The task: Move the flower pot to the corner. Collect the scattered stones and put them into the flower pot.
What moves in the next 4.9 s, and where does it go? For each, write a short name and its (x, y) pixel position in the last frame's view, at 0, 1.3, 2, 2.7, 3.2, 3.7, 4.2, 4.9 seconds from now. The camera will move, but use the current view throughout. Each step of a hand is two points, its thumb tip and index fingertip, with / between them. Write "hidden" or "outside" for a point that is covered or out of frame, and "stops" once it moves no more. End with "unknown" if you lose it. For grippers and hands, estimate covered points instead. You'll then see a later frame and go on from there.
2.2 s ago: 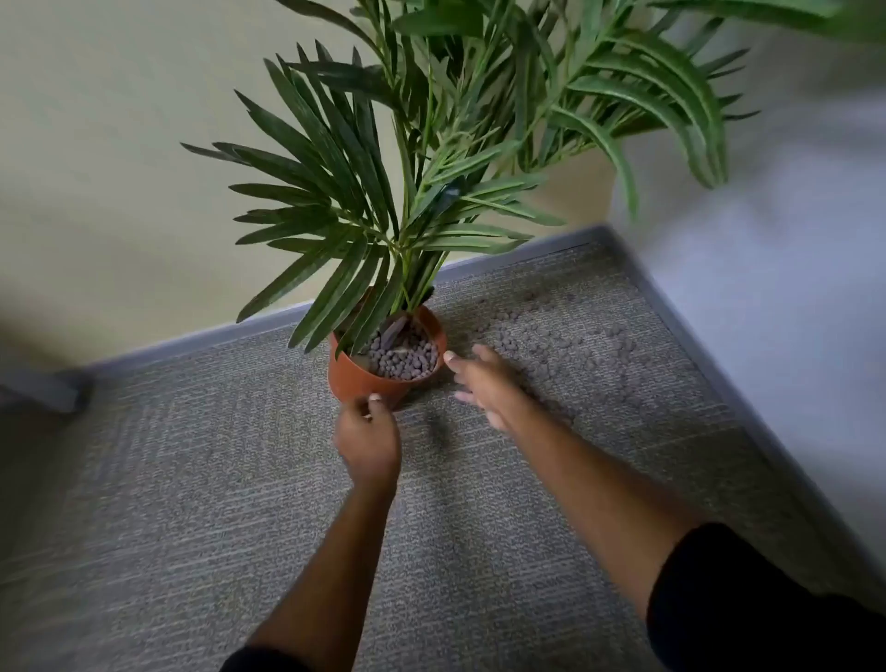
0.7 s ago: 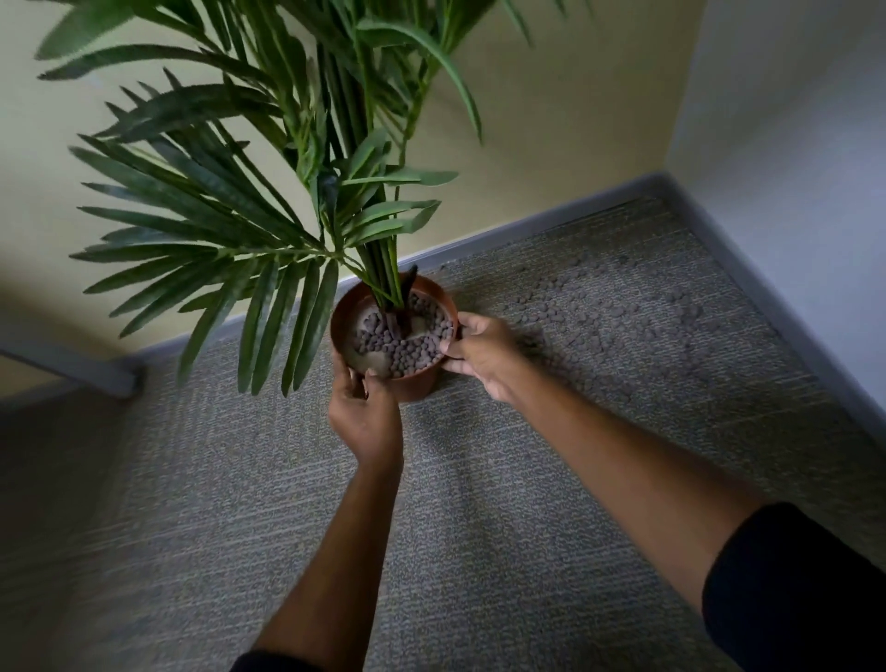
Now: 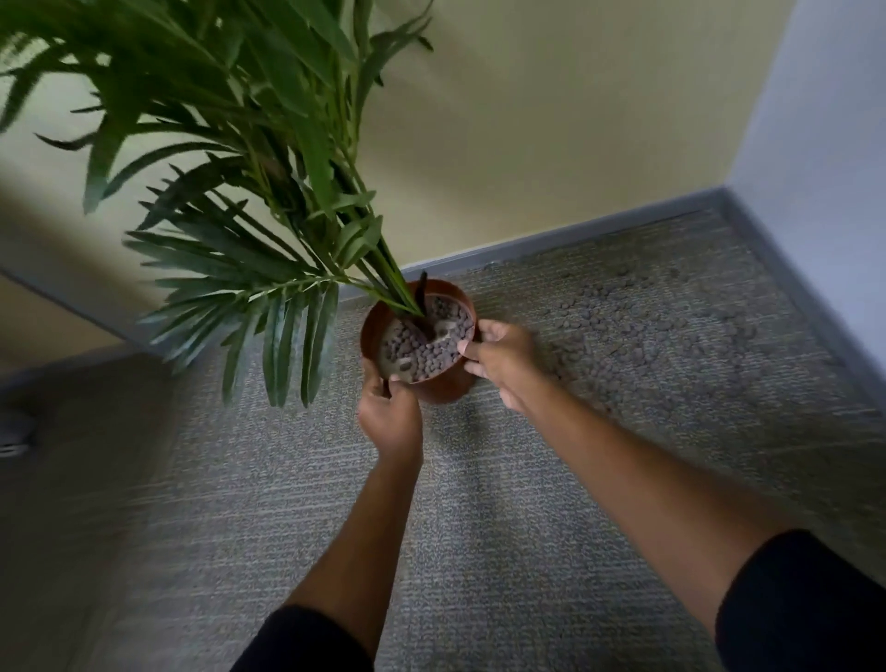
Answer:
bunch of small gray stones: (637, 330) (637, 330) (637, 330) (631, 350) (640, 371) (627, 361) (628, 369) (614, 369)
left hand: (394, 380)/(368, 359) (571, 373)/(519, 353) (559, 345)/(502, 330) (600, 377)/(570, 343) (619, 411)/(607, 372) (602, 420)/(577, 365) (601, 419)/(591, 369) (598, 393)/(606, 372)
right hand: (462, 349)/(473, 328) (745, 366)/(807, 343) (701, 376)/(756, 341) (642, 404)/(674, 350) (636, 424)/(657, 377) (736, 392)/(731, 367) (655, 417)/(669, 367) (621, 392)/(621, 366)

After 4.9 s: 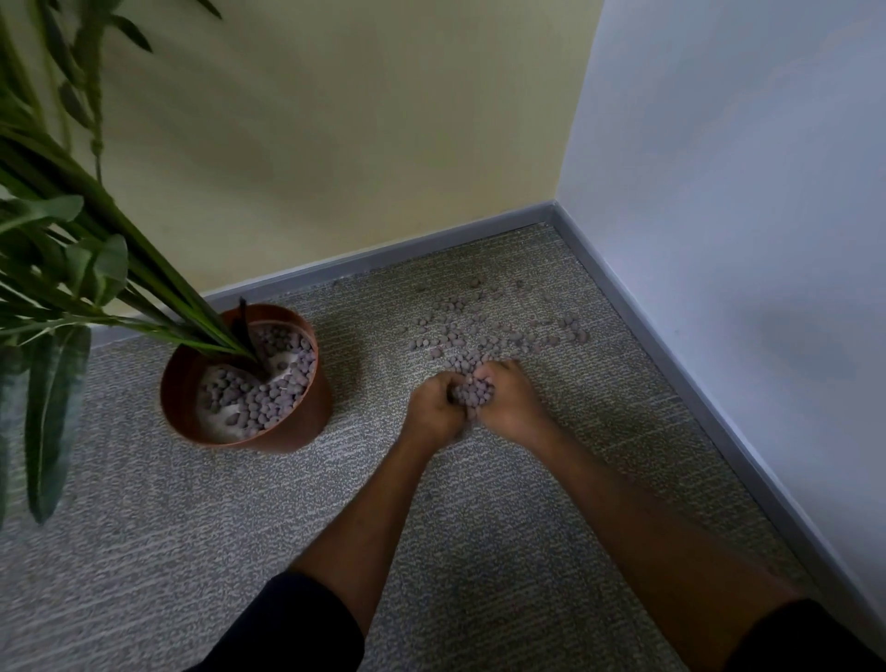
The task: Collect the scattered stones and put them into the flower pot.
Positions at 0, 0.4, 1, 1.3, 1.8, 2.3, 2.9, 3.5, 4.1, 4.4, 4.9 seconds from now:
bunch of small gray stones: (472, 392) (469, 386) (433, 355) (363, 340) (269, 375) (284, 368) (284, 368) (477, 345) (479, 351) (478, 348) (481, 367)
left hand: (460, 414)/(466, 391) (455, 408)/(462, 386) (425, 380)/(426, 359) (365, 367)/(358, 347) (270, 402)/(265, 380) (243, 377)/(239, 370) (425, 364)/(392, 346) (464, 371)/(418, 331) (469, 385)/(446, 345) (470, 388)/(463, 350) (466, 402)/(461, 373)
right hand: (481, 410)/(480, 382) (479, 408)/(472, 376) (437, 382)/(432, 347) (368, 373)/(364, 335) (291, 385)/(273, 361) (334, 349)/(309, 332) (532, 324)/(553, 304) (507, 360)/(532, 325) (492, 351)/(522, 320) (472, 363)/(487, 332) (496, 398)/(499, 359)

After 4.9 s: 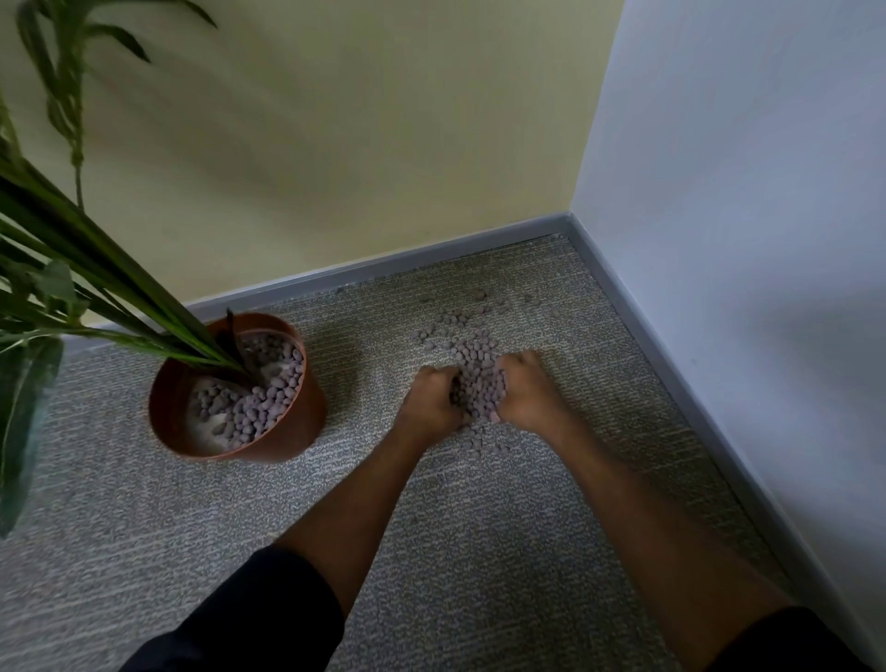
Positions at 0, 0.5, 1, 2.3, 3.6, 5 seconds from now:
bunch of small gray stones: (478, 387) (463, 391) (429, 383) (240, 416) (458, 387) (463, 366)
left hand: (462, 422)/(459, 390) (450, 417)/(459, 394) (424, 411)/(422, 382) (185, 398)/(197, 399) (454, 419)/(453, 402) (433, 396)/(410, 355)
right hand: (494, 419)/(500, 377) (476, 408)/(468, 376) (442, 411)/(433, 370) (267, 383)/(249, 357) (463, 419)/(466, 387) (489, 327)/(514, 284)

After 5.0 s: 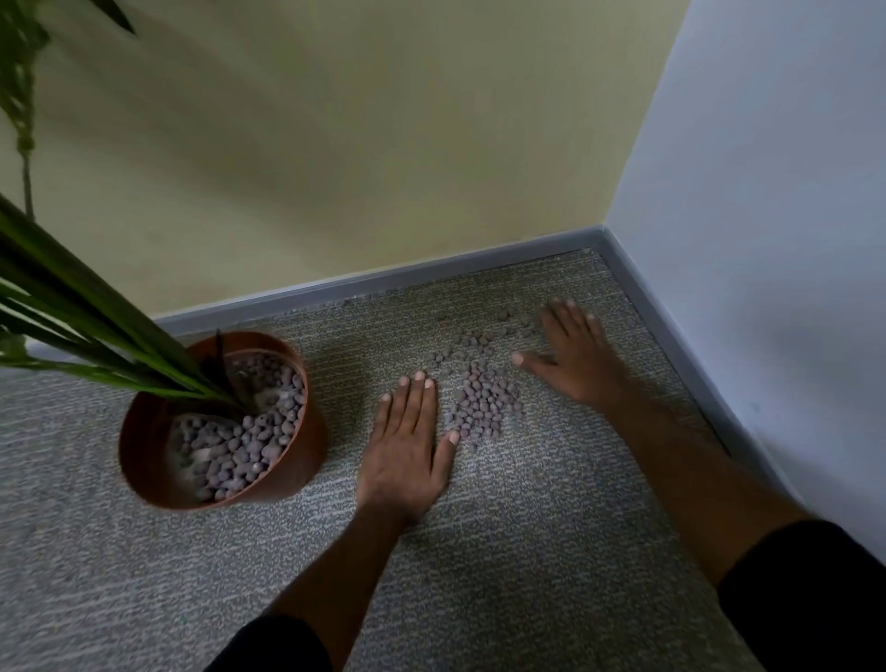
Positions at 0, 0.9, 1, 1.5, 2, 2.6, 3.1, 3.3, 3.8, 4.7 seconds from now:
bunch of small gray stones: (485, 398) (472, 407) (472, 405) (474, 417) (475, 416) (475, 424) (499, 443) (493, 445) (486, 447) (470, 446)
left hand: (450, 431)/(424, 382) (436, 424)/(411, 383) (431, 423)/(412, 382) (429, 424)/(411, 382) (432, 414)/(413, 373) (465, 435)/(461, 392) (449, 456)/(443, 402) (450, 480)/(442, 433) (458, 478)/(470, 466) (457, 478)/(459, 445)
right hand: (515, 354)/(542, 304) (461, 391)/(454, 345) (455, 384)/(448, 335) (443, 377)/(441, 371) (465, 382)/(455, 354) (473, 429)/(467, 410) (519, 438)/(535, 396) (533, 519)/(558, 428) (490, 491)/(499, 425) (475, 483)/(465, 440)

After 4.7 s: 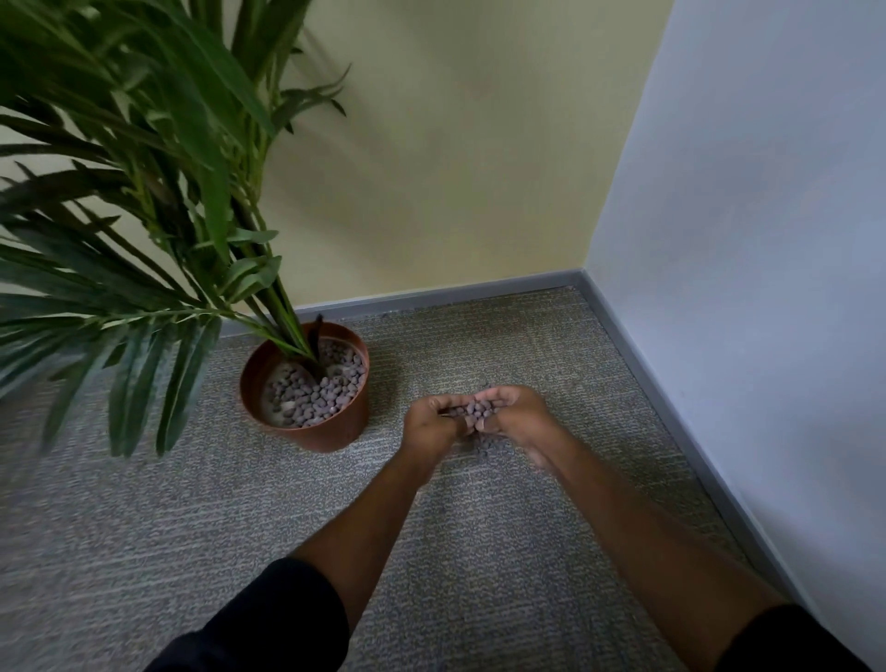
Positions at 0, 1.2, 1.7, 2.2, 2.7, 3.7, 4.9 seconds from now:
bunch of small gray stones: (479, 410) (324, 395) (487, 417) (487, 417) (487, 417) (489, 416) (486, 430)
left hand: (470, 425)/(472, 406) (295, 403)/(295, 380) (389, 496)/(396, 492) (433, 655)/(440, 628) (464, 481)/(465, 481) (452, 439)/(451, 412) (467, 459)/(462, 420)
right hand: (482, 433)/(476, 405) (338, 375)/(325, 353) (432, 448)/(426, 443) (500, 487)/(493, 477) (546, 431)/(549, 417) (487, 401)/(497, 370) (501, 464)/(503, 417)

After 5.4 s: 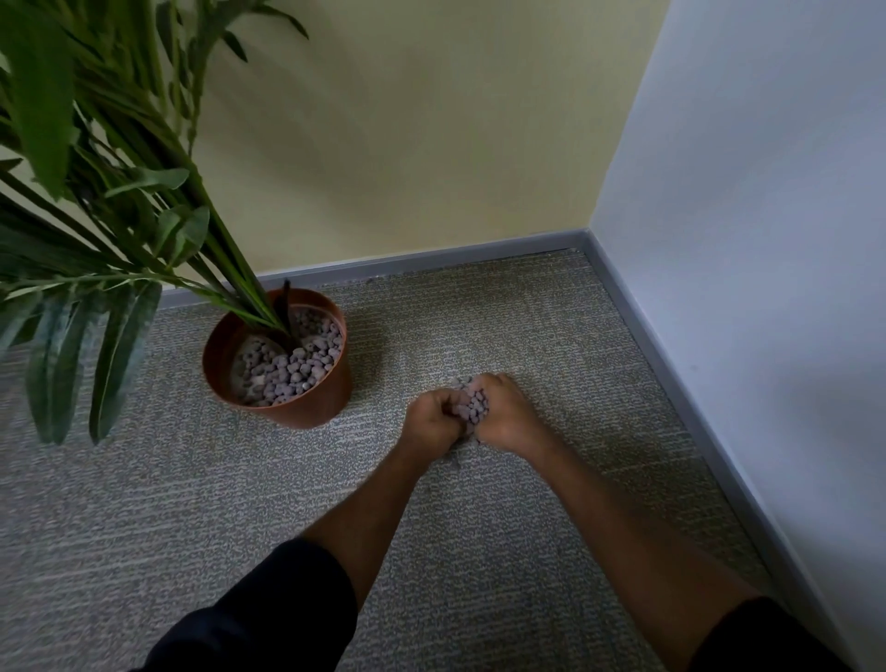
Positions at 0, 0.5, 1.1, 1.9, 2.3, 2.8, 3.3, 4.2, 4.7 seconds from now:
bunch of small gray stones: (471, 406) (471, 408) (425, 384) (298, 361) (302, 362) (302, 362) (444, 414) (468, 435) (457, 427)
left hand: (464, 432)/(467, 409) (460, 433)/(463, 412) (419, 406)/(418, 383) (288, 382)/(299, 366) (259, 367)/(271, 353) (338, 354)/(344, 345) (436, 420)/(429, 381) (452, 497)/(433, 416) (447, 450)/(449, 434)
right hand: (472, 427)/(476, 399) (480, 438)/(473, 405) (436, 406)/(428, 375) (315, 349)/(300, 343) (326, 324)/(312, 317) (442, 337)/(447, 330) (443, 424)/(452, 376) (476, 488)/(482, 403) (457, 460)/(459, 414)

